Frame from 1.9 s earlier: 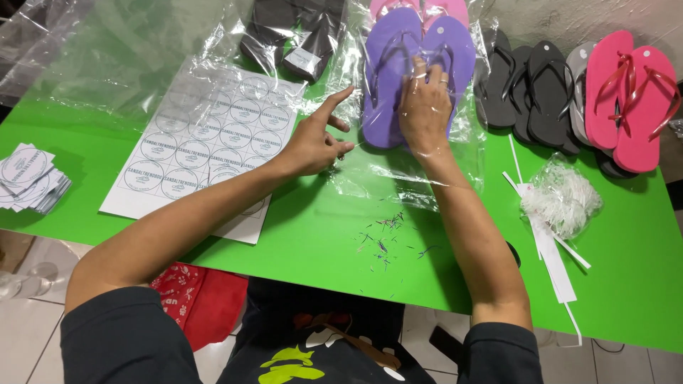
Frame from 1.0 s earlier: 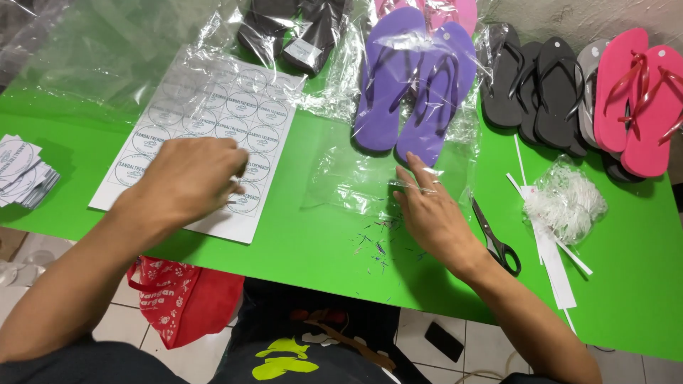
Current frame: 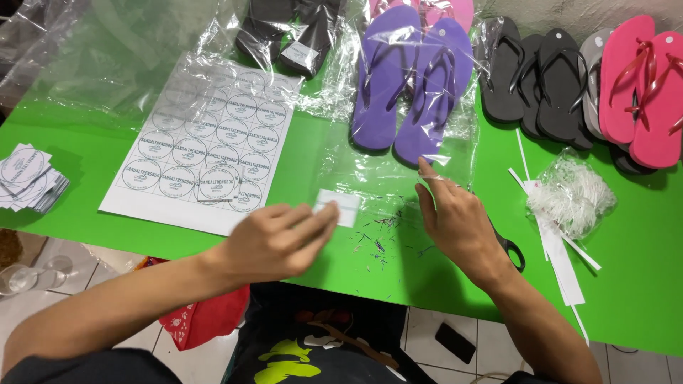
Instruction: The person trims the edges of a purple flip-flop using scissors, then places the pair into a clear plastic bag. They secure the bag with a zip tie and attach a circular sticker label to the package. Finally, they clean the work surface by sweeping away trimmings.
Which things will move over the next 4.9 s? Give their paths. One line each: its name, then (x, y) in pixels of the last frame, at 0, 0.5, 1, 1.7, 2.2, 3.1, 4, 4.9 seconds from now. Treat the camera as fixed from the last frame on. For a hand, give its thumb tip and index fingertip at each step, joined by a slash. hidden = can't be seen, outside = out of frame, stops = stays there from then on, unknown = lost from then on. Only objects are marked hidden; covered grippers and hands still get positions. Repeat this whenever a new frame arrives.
small white logo label: (337, 208) (415, 144) (411, 149) stops
left hand: (317, 223)/(328, 221) (410, 166)/(415, 152) (350, 205)/(366, 191) (315, 208)/(325, 187) (310, 183)/(311, 183) (312, 175)/(315, 154) (316, 174)/(324, 154) (326, 194)/(324, 193)
right hand: (418, 191)/(418, 161) (414, 191)/(425, 153) (463, 225)/(464, 203) (462, 222)/(454, 217) (467, 214)/(459, 207) (465, 202)/(468, 198) (468, 205)/(469, 204) (470, 216)/(457, 212)

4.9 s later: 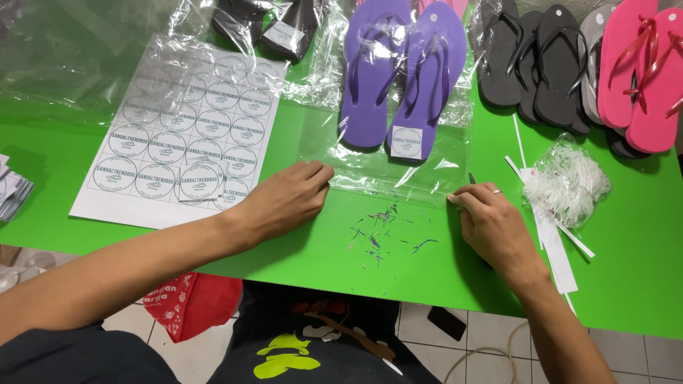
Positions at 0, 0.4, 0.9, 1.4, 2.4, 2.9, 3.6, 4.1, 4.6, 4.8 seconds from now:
pair of purple flip-flops: (403, 75) (403, 75) (403, 75) (403, 75) (374, 48) outside outside outside (278, 22) (278, 22)
clear plastic bag: (391, 107) (390, 107) (389, 107) (387, 104) (369, 78) outside outside outside (240, 39) (240, 39)
small white logo label: (407, 142) (407, 142) (407, 142) (407, 142) (378, 117) (257, 7) hidden hidden (279, 26) (279, 26)
left hand: (316, 189)/(315, 188) (315, 209)/(334, 186) (350, 202)/(362, 178) (311, 170)/(322, 169) (288, 33)/outside outside (318, 14)/outside outside (355, 182)/(335, 164) (352, 200)/(344, 173)
right hand: (466, 207)/(452, 203) (456, 226)/(428, 209) (440, 213)/(410, 194) (488, 209)/(459, 191) (467, 75)/(453, 51) outside outside (463, 113)/(465, 102) (343, 291)/(323, 265) (387, 343)/(326, 319)

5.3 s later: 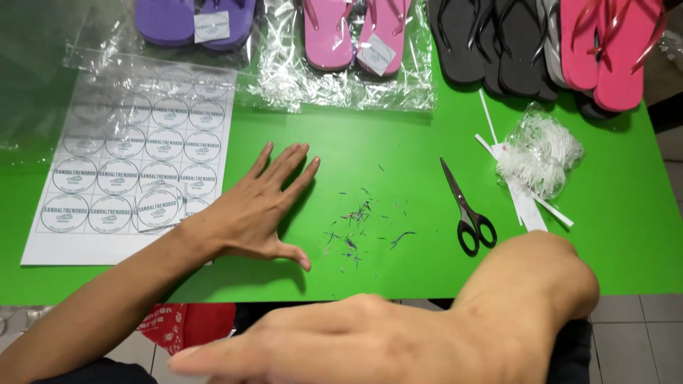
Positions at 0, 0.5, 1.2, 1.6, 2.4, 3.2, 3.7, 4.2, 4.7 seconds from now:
black-handled scissors: (467, 213) (467, 213) (467, 213) (476, 212) (475, 182) (472, 184) (472, 184) (472, 184) (476, 181)
small pile of rubber trimmings: (357, 226) (357, 226) (367, 218) hidden hidden (413, 220) (426, 219) (470, 234) (495, 240)
left hand: (310, 272)/(322, 160) (339, 286)/(315, 183) (355, 168)/(367, 134) (413, 248)/(431, 208) (432, 236)/(428, 190) (331, 161)/(342, 133) (344, 174)/(357, 146) (370, 178)/(383, 149) (430, 174)/(463, 161)
right hand: outside/(215, 360) (462, 213)/(474, 176) (435, 205)/(385, 176) (469, 218)/(477, 186) (478, 197)/(475, 170) (370, 296)/(378, 242) (351, 304)/(361, 240) (408, 251)/(434, 206) (395, 273)/(418, 226)

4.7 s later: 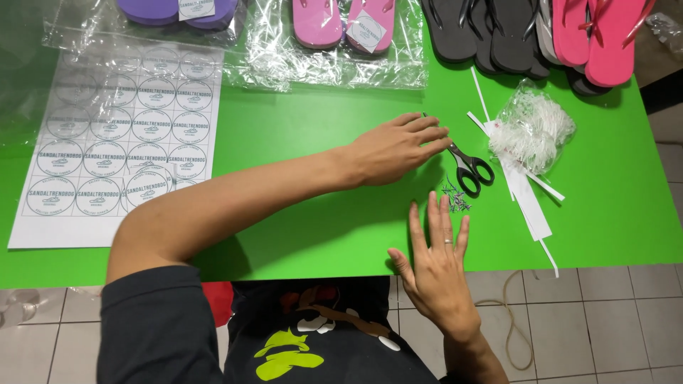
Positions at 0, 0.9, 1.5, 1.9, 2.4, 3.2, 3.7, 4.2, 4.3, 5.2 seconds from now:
black-handled scissors: (463, 161) (477, 162) (463, 124) (432, 123) (367, 152) (424, 197) (465, 191) (458, 186) stops
small pile of rubber trimmings: (457, 199) (457, 199) (457, 199) (457, 199) (483, 190) (493, 192) stops
hot pink flip-flop with red strap: (570, 27) (570, 27) (570, 27) (570, 27) (570, 27) (570, 27) (570, 27) (570, 27) (570, 27) outside
hot pink flip-flop with red strap and size dot: (615, 34) (615, 34) (615, 34) (615, 34) (615, 34) (615, 34) (615, 34) (615, 34) (615, 34) outside
left hand: (418, 157)/(450, 143) (480, 183)/(505, 162) (459, 144)/(502, 107) (422, 149)/(463, 112) (367, 181)/(395, 157) (419, 215)/(443, 232) (448, 201)/(473, 223) (409, 141)/(401, 131) (418, 144)/(392, 133) (415, 133)/(388, 134)
right hand: (385, 253)/(407, 206) (387, 259)/(395, 211) (417, 212)/(432, 168) (365, 224)/(371, 173) (421, 214)/(433, 179) (463, 208)/(470, 181) (498, 195)/(496, 194) (529, 109)/(538, 92) (553, 71)/(563, 54) outside

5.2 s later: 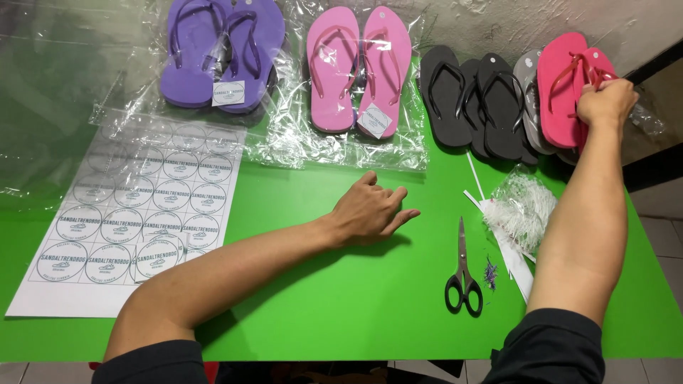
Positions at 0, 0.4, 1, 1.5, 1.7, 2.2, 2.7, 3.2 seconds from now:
hot pink flip-flop with red strap: (561, 90) (486, 145) (271, 256) (313, 335) (292, 352) (261, 343) (261, 303) (255, 279)
hot pink flip-flop with red strap and size dot: (598, 91) (532, 151) (379, 295) (385, 305) stops
left hand: (418, 216)/(392, 215) (404, 188)/(399, 150) (273, 186)/(278, 180) (340, 220)/(336, 194) (341, 222)/(340, 230) (328, 234)/(321, 247) (305, 193)/(300, 216) (284, 185)/(293, 175)
right hand: (587, 86)/(585, 97) (507, 129)/(519, 127) (369, 261)/(378, 257) (368, 222)/(378, 176) (367, 231)/(375, 195) (351, 250)/(346, 213) (335, 285)/(327, 286) (318, 308)/(298, 276)

